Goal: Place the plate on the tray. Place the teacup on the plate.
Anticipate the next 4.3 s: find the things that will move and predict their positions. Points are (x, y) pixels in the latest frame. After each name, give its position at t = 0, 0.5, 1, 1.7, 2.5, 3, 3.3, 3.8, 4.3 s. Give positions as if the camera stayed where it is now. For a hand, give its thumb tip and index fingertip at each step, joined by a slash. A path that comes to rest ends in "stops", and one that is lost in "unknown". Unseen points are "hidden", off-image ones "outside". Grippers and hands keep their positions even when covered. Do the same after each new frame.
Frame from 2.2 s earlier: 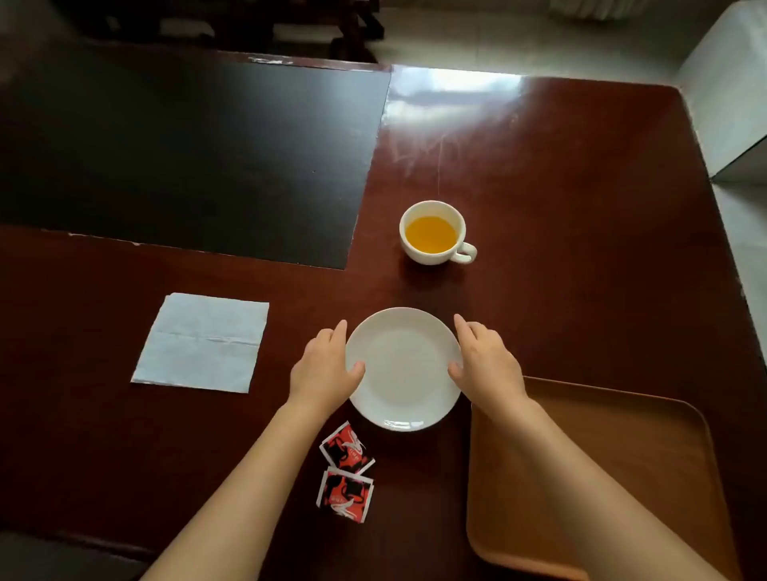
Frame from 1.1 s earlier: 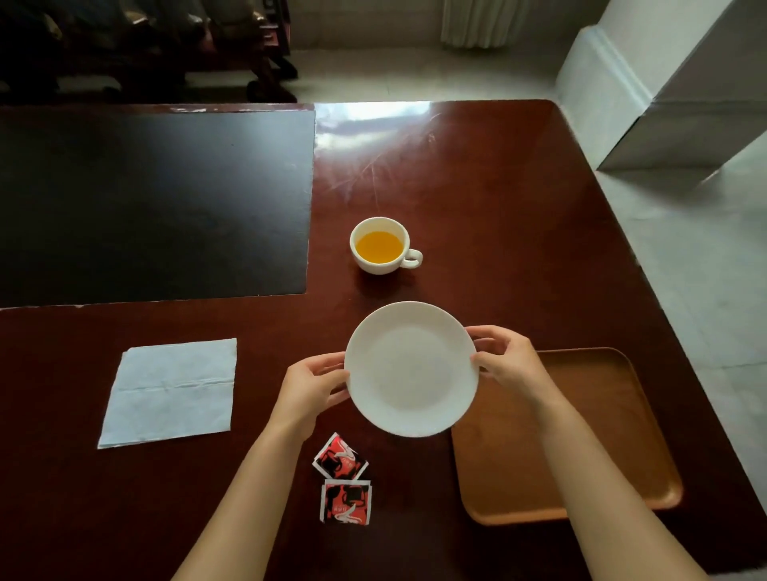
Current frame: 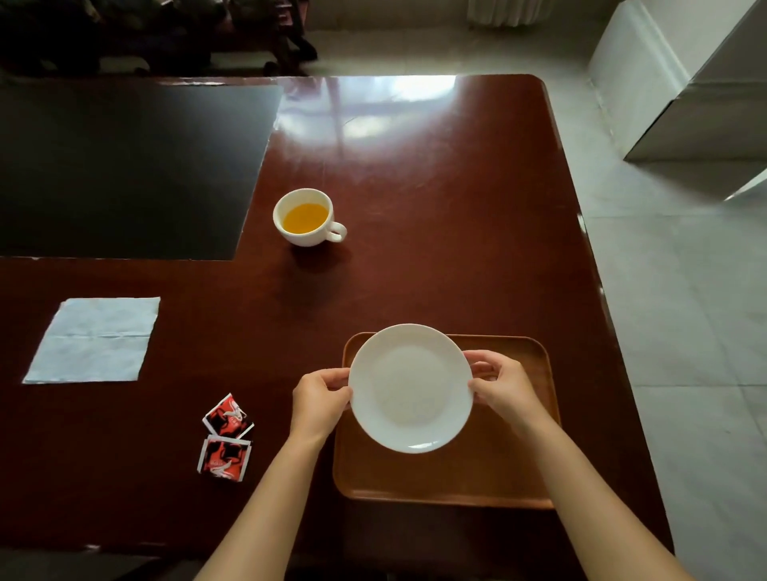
white teacup with tea: (304, 218) (304, 218) (304, 218) (304, 218) (306, 217) (330, 212) (385, 268) (413, 353) (412, 380)
left hand: (356, 385)/(352, 368) (356, 391)/(351, 374) (325, 345)/(312, 319) (277, 245)/(267, 182) (299, 239)/(288, 190) (307, 241)/(303, 184) (359, 304)/(352, 242) (397, 394)/(387, 324) (404, 418)/(388, 352)
right hand: (461, 381)/(456, 355) (467, 386)/(456, 361) (419, 317)/(423, 299) (318, 241)/(334, 181) (312, 243)/(312, 192) (338, 248)/(342, 177) (395, 306)/(394, 227) (429, 389)/(425, 315) (431, 410)/(422, 336)

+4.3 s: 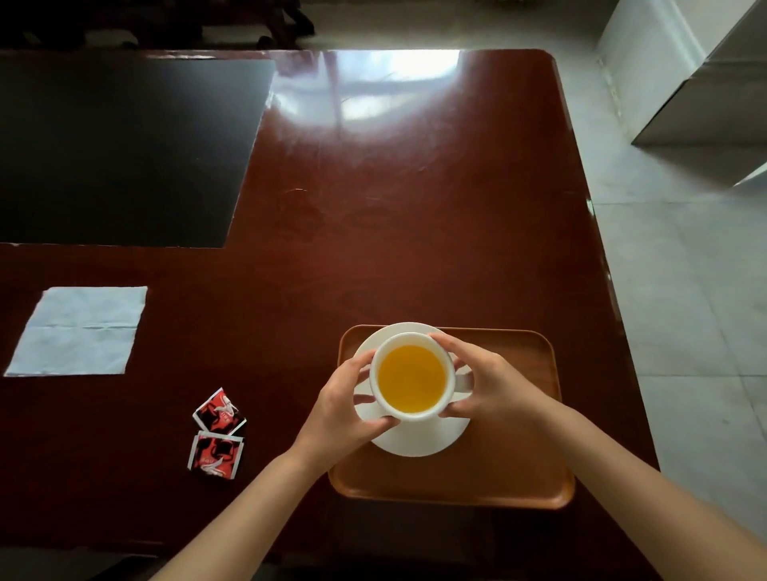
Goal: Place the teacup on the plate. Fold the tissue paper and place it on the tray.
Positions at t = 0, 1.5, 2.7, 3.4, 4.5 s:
left hand: (403, 417)/(387, 348) (393, 422)/(380, 351) outside outside (27, 342)/(26, 330)
right hand: (432, 409)/(423, 332) (462, 385)/(454, 360) (20, 435)/(50, 394) (42, 370)/(61, 340) (88, 347)/(103, 309)

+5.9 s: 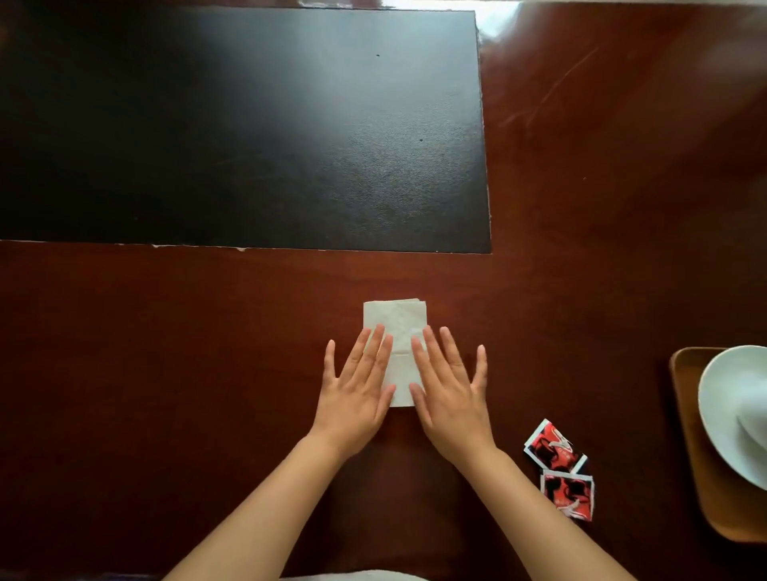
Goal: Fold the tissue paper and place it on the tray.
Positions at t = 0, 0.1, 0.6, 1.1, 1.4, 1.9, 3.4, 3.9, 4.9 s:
white tissue paper: (395, 352) (395, 352) (395, 354) (396, 353) (398, 347) (399, 329) (405, 329) (407, 328) (448, 371)
left hand: (389, 379)/(380, 332) (392, 382)/(382, 336) (373, 416)/(378, 367) (368, 393)/(375, 369) (369, 372)/(375, 365) (371, 343)/(367, 342) (384, 336)/(375, 296) (383, 321)/(378, 318) (400, 367)/(398, 363)
right hand: (416, 379)/(420, 334) (409, 382)/(412, 340) (410, 407)/(405, 376) (411, 378)/(410, 376) (410, 399)/(408, 370) (417, 342)/(430, 349) (415, 349)/(423, 309) (413, 348)/(422, 307) (465, 356)/(471, 325)

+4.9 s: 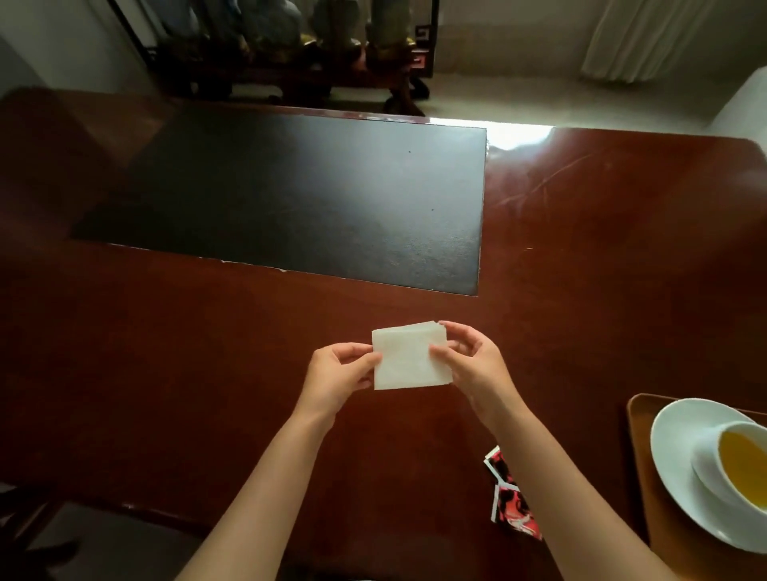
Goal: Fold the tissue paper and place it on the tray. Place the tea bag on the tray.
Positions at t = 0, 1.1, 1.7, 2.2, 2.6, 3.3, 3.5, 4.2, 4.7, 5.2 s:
white tissue paper: (411, 356) outside outside outside outside outside outside outside stops
left hand: (377, 349)/(375, 345) outside outside outside outside outside outside outside outside outside
right hand: (427, 348)/(434, 326) outside outside outside outside outside outside outside outside outside

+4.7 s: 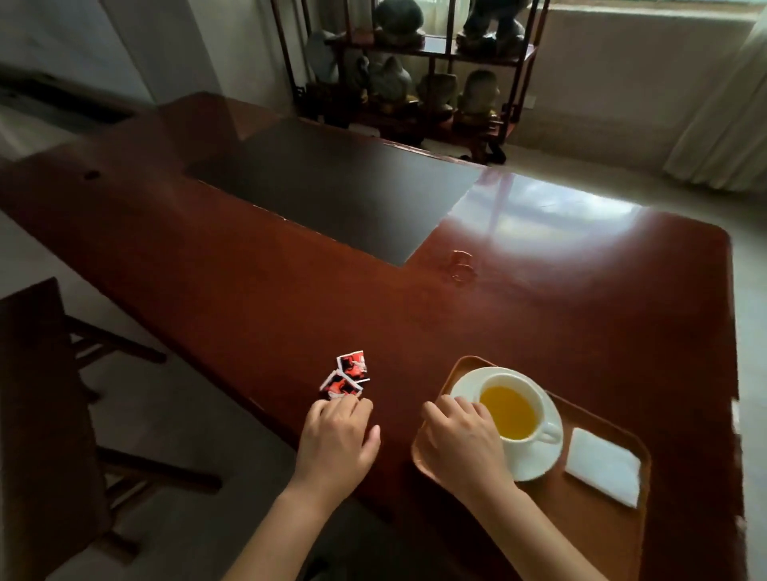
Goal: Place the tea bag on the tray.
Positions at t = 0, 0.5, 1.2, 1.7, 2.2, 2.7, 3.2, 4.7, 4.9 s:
red and black tea bag: (352, 365) (352, 365) (359, 371) (344, 362) (328, 327) (339, 318) (333, 334) (574, 547) (584, 530)
red and black tea bag: (340, 387) (340, 387) (343, 387) (351, 393) (354, 351) (344, 322) (336, 335) (587, 556) (598, 536)
left hand: (380, 433)/(375, 419) (288, 399)/(290, 390) (351, 360)/(376, 352) (343, 355)/(344, 344) (320, 323)/(323, 321) (328, 317)/(335, 315) (325, 323)/(331, 324) (579, 543)/(577, 535) (589, 520)/(586, 516)
right hand: (422, 438)/(429, 430) (331, 418)/(334, 414) (340, 408)/(348, 393) (340, 400)/(360, 385) (359, 346)/(359, 347) (346, 317)/(347, 323) (343, 326)/(345, 319) (599, 555)/(611, 557) (603, 530)/(620, 536)

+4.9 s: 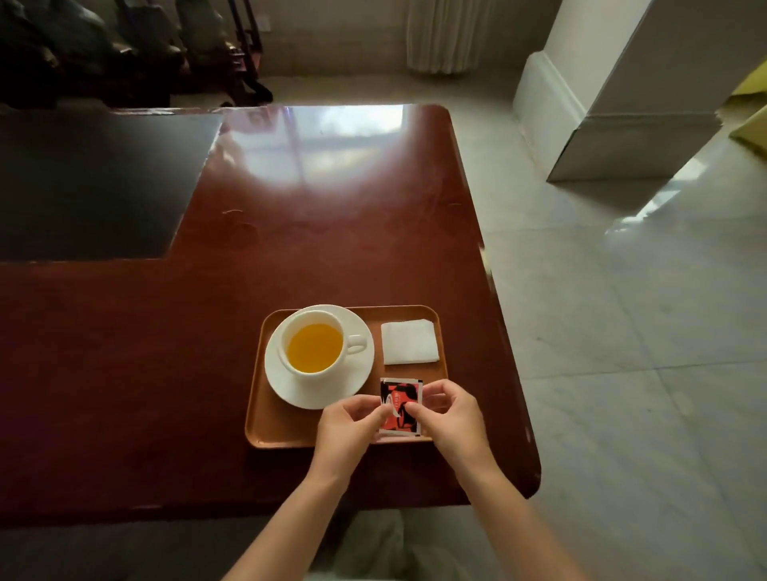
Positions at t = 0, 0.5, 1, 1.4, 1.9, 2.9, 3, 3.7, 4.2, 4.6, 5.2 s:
white round plate: (319, 357) (319, 357) (319, 357) (319, 357) (319, 357) (320, 358) (320, 358) (318, 368) (316, 371) (315, 370) (302, 359)
white teacup with tea: (314, 345) (314, 345) (314, 345) (314, 345) (314, 345) (318, 349) (317, 347) (310, 358) (303, 357) stops
red and black tea bag: (403, 407) (430, 397) (427, 401) (423, 400) stops
left hand: (392, 400)/(390, 398) (380, 397)/(385, 393) (405, 433)/(409, 398) (399, 421)/(405, 388) (277, 359)/(279, 341) (267, 356)/(269, 349) (266, 355)/(269, 350) (262, 369)/(267, 361) (263, 370)/(267, 363) (262, 370)/(266, 361) (235, 338)/(241, 328)
right hand: (403, 401)/(414, 397) (435, 389)/(440, 387) (435, 415)/(433, 389) (428, 410)/(425, 388) (390, 347)/(383, 327) (368, 354)/(367, 341) (369, 352)/(369, 342) (362, 363)/(363, 353) (356, 360)/(352, 343) (355, 364)/(352, 346) (415, 361)/(408, 336)

